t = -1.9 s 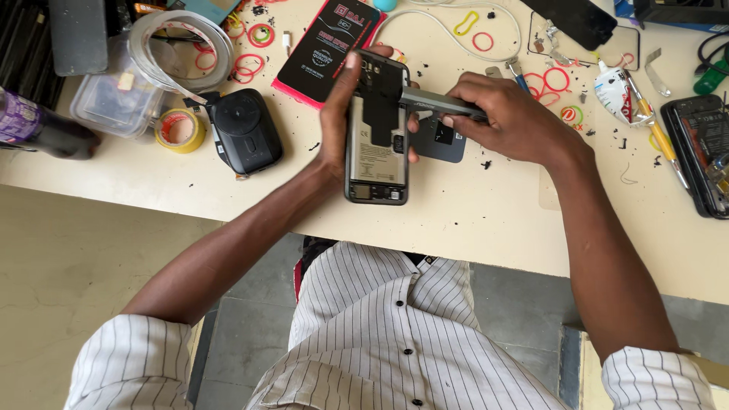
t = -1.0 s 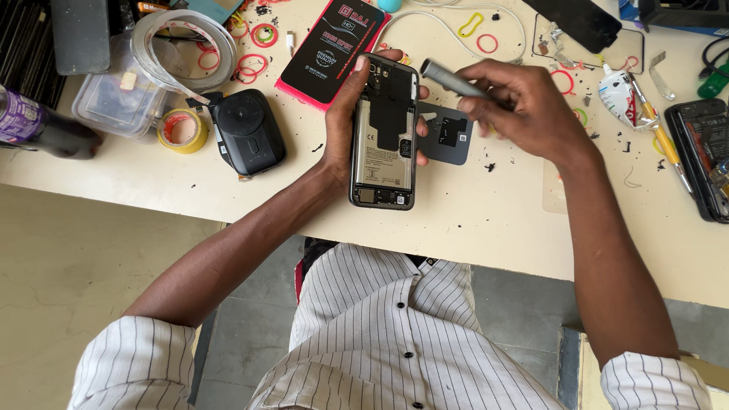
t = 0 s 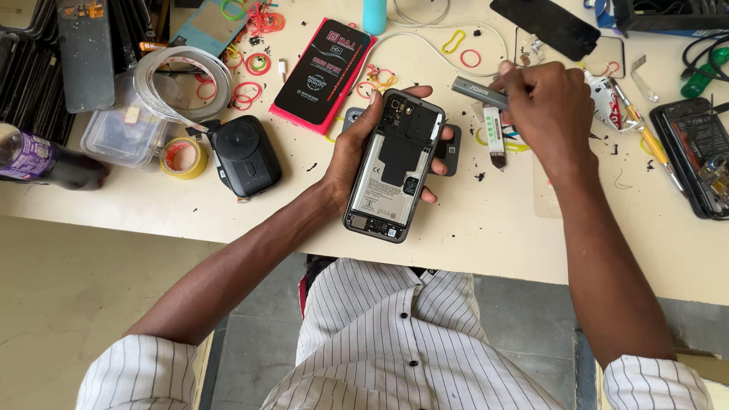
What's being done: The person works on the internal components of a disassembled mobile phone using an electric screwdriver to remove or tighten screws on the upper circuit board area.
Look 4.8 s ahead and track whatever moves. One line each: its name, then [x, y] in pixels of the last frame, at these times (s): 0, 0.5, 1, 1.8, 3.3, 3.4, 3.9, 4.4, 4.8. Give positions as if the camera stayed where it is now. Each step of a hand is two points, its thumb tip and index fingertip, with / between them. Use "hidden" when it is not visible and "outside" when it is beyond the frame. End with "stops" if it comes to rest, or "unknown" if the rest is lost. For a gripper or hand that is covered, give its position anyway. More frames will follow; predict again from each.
gray electric screwdriver: [496, 98] [509, 93] [523, 111] [517, 108] [505, 96] [504, 97] [505, 92] stops
small white and green blade box: [494, 134] [494, 134] [494, 134] [494, 134] [494, 134] [494, 134] [494, 134] [496, 144] [489, 163]
right hand: [504, 67]/[497, 94] [523, 81]/[524, 92] [511, 75]/[515, 72] [495, 76]/[508, 66] [486, 92]/[486, 78] [478, 94]/[489, 77] [507, 87]/[477, 79] [507, 84]/[500, 84] [508, 50]/[508, 78]

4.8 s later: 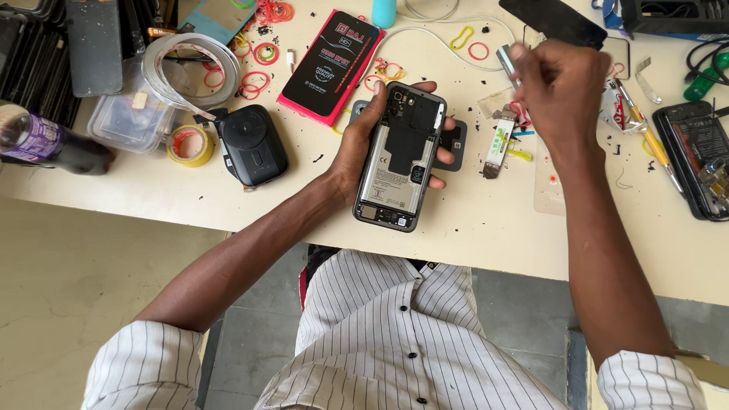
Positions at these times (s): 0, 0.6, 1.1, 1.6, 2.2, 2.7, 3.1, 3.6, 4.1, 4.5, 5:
opened phone with exposed battery: [400, 157] [399, 114] [405, 178] [380, 162] [383, 160] [389, 166] stops
gray electric screwdriver: [521, 88] [540, 116] [540, 116] [520, 121] [520, 74] [580, 55] [589, 69] [574, 45] [575, 37] [595, 36] [594, 18]
left hand: [375, 82]/[437, 86] [310, 69]/[375, 31] [426, 113]/[474, 145] [370, 76]/[421, 101] [354, 72]/[418, 87] [368, 76]/[430, 96] [367, 76]/[435, 94] [361, 77]/[427, 92] [362, 75]/[427, 91] [366, 78]/[435, 100] [365, 76]/[434, 98]
right hand: [515, 49]/[514, 77] [452, 148]/[425, 112] [490, 72]/[481, 75] [501, 105]/[507, 97] [505, 57]/[484, 42] [523, 62]/[515, 53] [516, 71]/[521, 46] [503, 83]/[520, 62] [494, 88]/[516, 74] [493, 83]/[510, 65] [489, 79]/[506, 62]

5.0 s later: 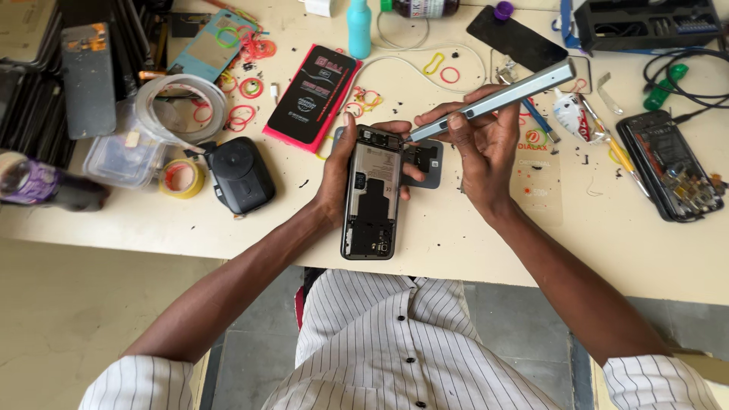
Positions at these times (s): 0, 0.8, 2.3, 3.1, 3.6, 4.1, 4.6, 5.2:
gray electric screwdriver: [491, 102] [489, 106] [492, 110] [507, 103] [465, 123] [460, 124] stops
right hand: [454, 112]/[469, 96] [454, 116]/[468, 100] [456, 120]/[471, 109] [469, 110]/[483, 94] [453, 131]/[462, 115] [408, 148]/[408, 140] [408, 156]/[412, 147] [415, 152]/[421, 145]

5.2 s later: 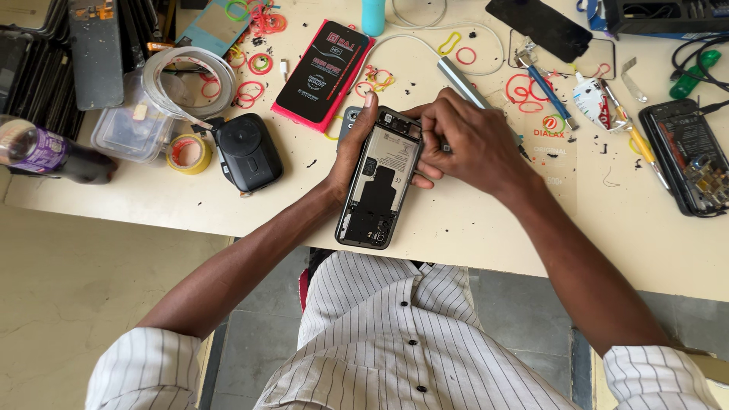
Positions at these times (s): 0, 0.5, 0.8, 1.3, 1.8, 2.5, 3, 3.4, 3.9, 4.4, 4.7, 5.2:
gray electric screwdriver: [481, 106] [481, 106] [478, 106] [489, 79] [499, 67] [505, 51] [489, 71] [501, 71] [533, 64] [516, 83] [512, 90] [514, 94]
left hand: [362, 95]/[433, 118] [331, 92]/[404, 96] [346, 94]/[419, 102] [351, 91]/[421, 101] [353, 93]/[422, 104] stops
right hand: [429, 134]/[435, 127] [436, 141]/[438, 134] [502, 87]/[495, 76] [502, 78]/[483, 88] [494, 103]/[488, 78] [504, 81]/[502, 60] [487, 82]/[474, 68] [478, 84]/[496, 59] [504, 70]/[515, 62] [471, 94]/[498, 82] [466, 99]/[493, 88] [464, 101]/[491, 92]

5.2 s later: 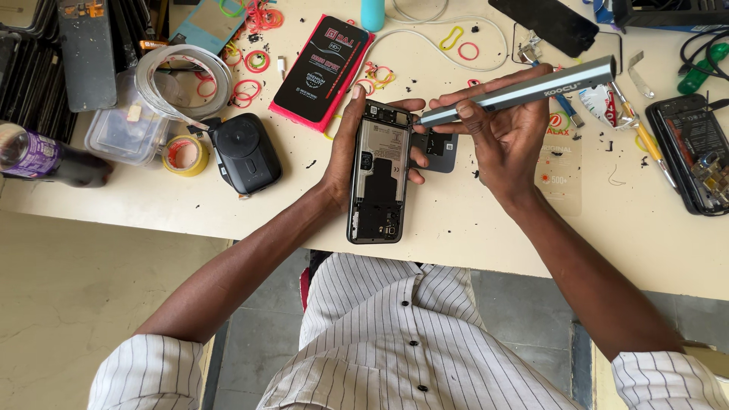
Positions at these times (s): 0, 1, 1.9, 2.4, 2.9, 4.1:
gray electric screwdriver: [517, 93] [519, 94] [521, 94] [522, 94] [555, 50] [471, 104]
right hand: [465, 99]/[493, 90] [469, 98]/[497, 92] [470, 98]/[496, 93] [471, 98]/[496, 92] [513, 71]/[525, 42] [417, 138]/[420, 128]

